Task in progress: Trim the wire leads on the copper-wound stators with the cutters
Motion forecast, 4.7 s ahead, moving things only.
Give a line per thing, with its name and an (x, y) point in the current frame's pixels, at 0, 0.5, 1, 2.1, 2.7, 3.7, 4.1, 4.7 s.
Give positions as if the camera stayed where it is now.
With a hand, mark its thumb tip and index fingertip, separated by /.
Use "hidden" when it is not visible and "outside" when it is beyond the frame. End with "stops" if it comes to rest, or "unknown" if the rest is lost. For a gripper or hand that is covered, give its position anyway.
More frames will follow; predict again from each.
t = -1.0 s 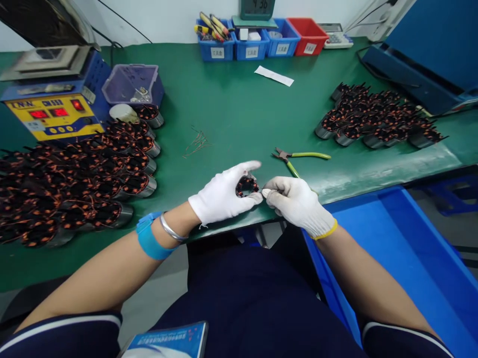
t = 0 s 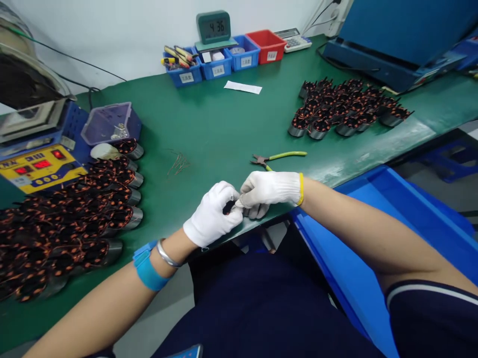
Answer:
copper-wound stator: (231, 206) (230, 207) (236, 204) (232, 219) (231, 211) (209, 196) stops
green-handled cutters: (272, 162) (272, 162) (272, 162) (272, 162) (272, 162) (271, 168) (260, 164) (245, 209)
left hand: (237, 205)/(238, 205) (245, 214)/(235, 182) (236, 211)/(240, 198) (243, 239)/(244, 211) (243, 218)/(234, 197) (223, 194)/(222, 199) stops
right hand: (235, 210)/(247, 208) (237, 207)/(244, 212) (249, 210)/(254, 221) (251, 228)/(261, 240) (252, 216)/(248, 208) (283, 186)/(285, 163) (266, 174)/(262, 153) (242, 222)/(228, 206)

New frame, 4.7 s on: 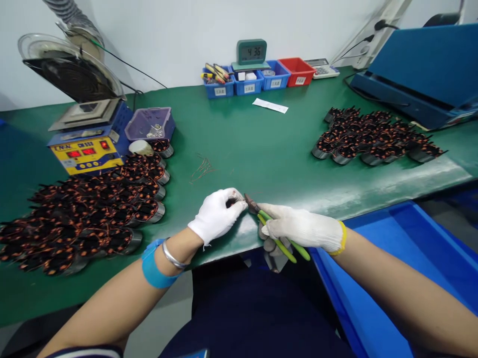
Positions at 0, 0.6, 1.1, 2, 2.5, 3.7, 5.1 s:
copper-wound stator: hidden hidden hidden hidden (179, 174) (244, 213) (244, 215)
green-handled cutters: (270, 223) (263, 208) (274, 200) (274, 200) (274, 200) (272, 191) (270, 180)
left hand: (245, 203)/(242, 209) (245, 204)/(241, 204) (212, 176)/(209, 169) (183, 171)/(165, 166) (189, 166)/(180, 156) (261, 222)/(231, 175) (250, 228)/(242, 171)
right hand: (262, 236)/(247, 216) (263, 218)/(259, 199) (229, 212)/(231, 194) (309, 156)/(336, 133) (324, 133)/(350, 111) (271, 195)/(270, 179) (254, 198)/(262, 202)

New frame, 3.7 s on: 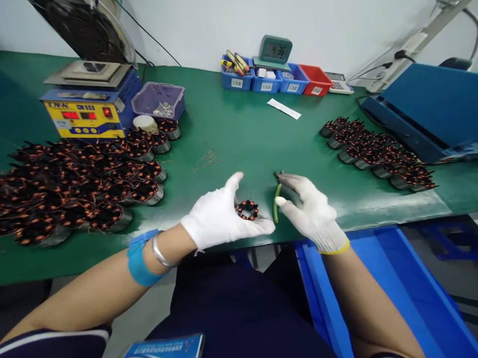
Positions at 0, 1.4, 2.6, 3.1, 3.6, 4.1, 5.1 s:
green-handled cutters: (279, 194) (278, 183) (295, 185) stops
left hand: (264, 222)/(239, 170) (250, 226)/(250, 168) (254, 227)/(249, 167) (257, 225)/(262, 189) (255, 220)/(256, 218) stops
right hand: (276, 198)/(276, 181) (258, 197)/(265, 202) (256, 223)/(255, 209) (262, 220)/(262, 226) (270, 212)/(274, 219) (260, 217)/(266, 217) (256, 217)/(262, 225)

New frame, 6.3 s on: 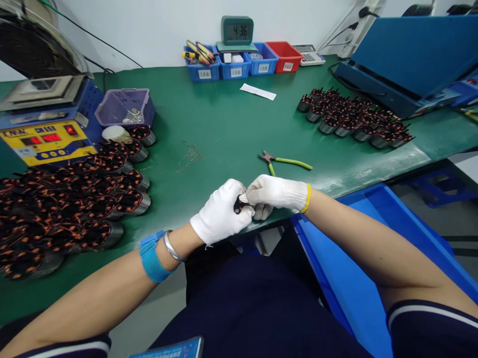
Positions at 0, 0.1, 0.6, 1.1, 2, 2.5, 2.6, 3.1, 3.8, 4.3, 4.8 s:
copper-wound stator: (240, 205) (239, 205) (241, 208) (251, 197) (258, 216) (255, 211) (244, 234) (244, 211) (237, 203) (239, 189) (230, 207)
left hand: (245, 208)/(243, 201) (245, 207)/(242, 200) (247, 199)/(239, 180) (258, 213)/(251, 196) (262, 247)/(246, 234) (253, 217)/(252, 209) (243, 200)/(245, 211) (251, 220)/(258, 189) (248, 187)/(250, 204) (251, 192)/(245, 181) (246, 184)/(249, 200)
right hand: (236, 206)/(250, 211) (235, 206)/(249, 211) (248, 205)/(253, 213) (264, 201)/(268, 208) (270, 211)/(274, 225) (262, 223)/(269, 239) (261, 225)/(268, 244) (261, 204)/(264, 218) (256, 210)/(250, 196) (258, 205)/(252, 199) (256, 212)/(247, 196)

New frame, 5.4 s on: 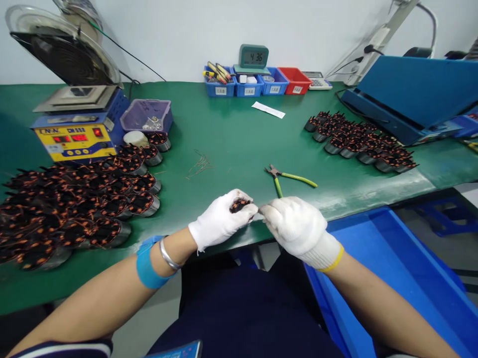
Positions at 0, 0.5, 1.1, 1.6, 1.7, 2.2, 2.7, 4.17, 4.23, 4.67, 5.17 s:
copper-wound stator: (240, 207) (232, 199) (221, 195) (221, 195) (221, 196) (221, 196) (363, 170) stops
copper-wound stator: (146, 205) (146, 205) (146, 205) (146, 205) (146, 205) (146, 205) (146, 205) (146, 205) (146, 205) (146, 205) (163, 207)
green-handled cutters: (285, 180) (283, 182) (282, 178) (261, 216) (261, 216) (258, 216) (251, 204) (348, 173) (362, 171) (361, 167) (327, 175)
left hand: (257, 205)/(250, 205) (245, 206)/(238, 187) (233, 194)/(232, 198) (235, 194)/(234, 199) (234, 194)/(235, 198) (233, 194)/(234, 199) (220, 171)/(217, 168) (303, 233)/(300, 198) (319, 226)/(317, 195) (320, 177)/(301, 159) (242, 173)/(223, 143)
right hand: (268, 211)/(266, 212) (282, 203)/(297, 172) (289, 187)/(289, 173) (260, 231)/(243, 208) (259, 232)/(243, 209) (255, 232)/(244, 218) (251, 218)/(252, 205) (338, 183)/(352, 171) (346, 181)/(360, 171) (343, 181)/(357, 163) (315, 184)/(319, 167)

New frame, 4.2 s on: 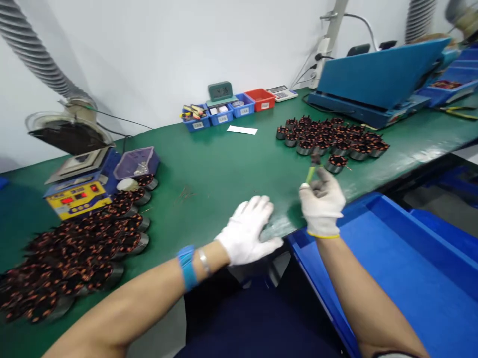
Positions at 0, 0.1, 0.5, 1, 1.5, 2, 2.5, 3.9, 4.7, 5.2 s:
copper-wound stator: (137, 244) (137, 244) (137, 244) (152, 243) (167, 241) (226, 240) (235, 240) (228, 232) stops
green-handled cutters: (314, 173) (326, 168) (325, 164) (301, 178) (299, 183) stops
left hand: (279, 242)/(273, 207) (295, 232)/(290, 201) (291, 181)/(274, 168) (216, 196)/(195, 174) (169, 249)/(165, 245) (229, 263)/(219, 206) (239, 240)/(232, 214) (237, 245)/(216, 198) (235, 245)/(224, 203) (239, 241)/(231, 216)
right hand: (302, 186)/(316, 170) (309, 181)/(324, 168) (307, 182)/(318, 162) (288, 190)/(290, 172) (271, 200)/(280, 180) (247, 246)/(244, 223) (239, 249)/(246, 232) (225, 222)/(217, 202) (238, 238)/(232, 226) (241, 233)/(239, 230)

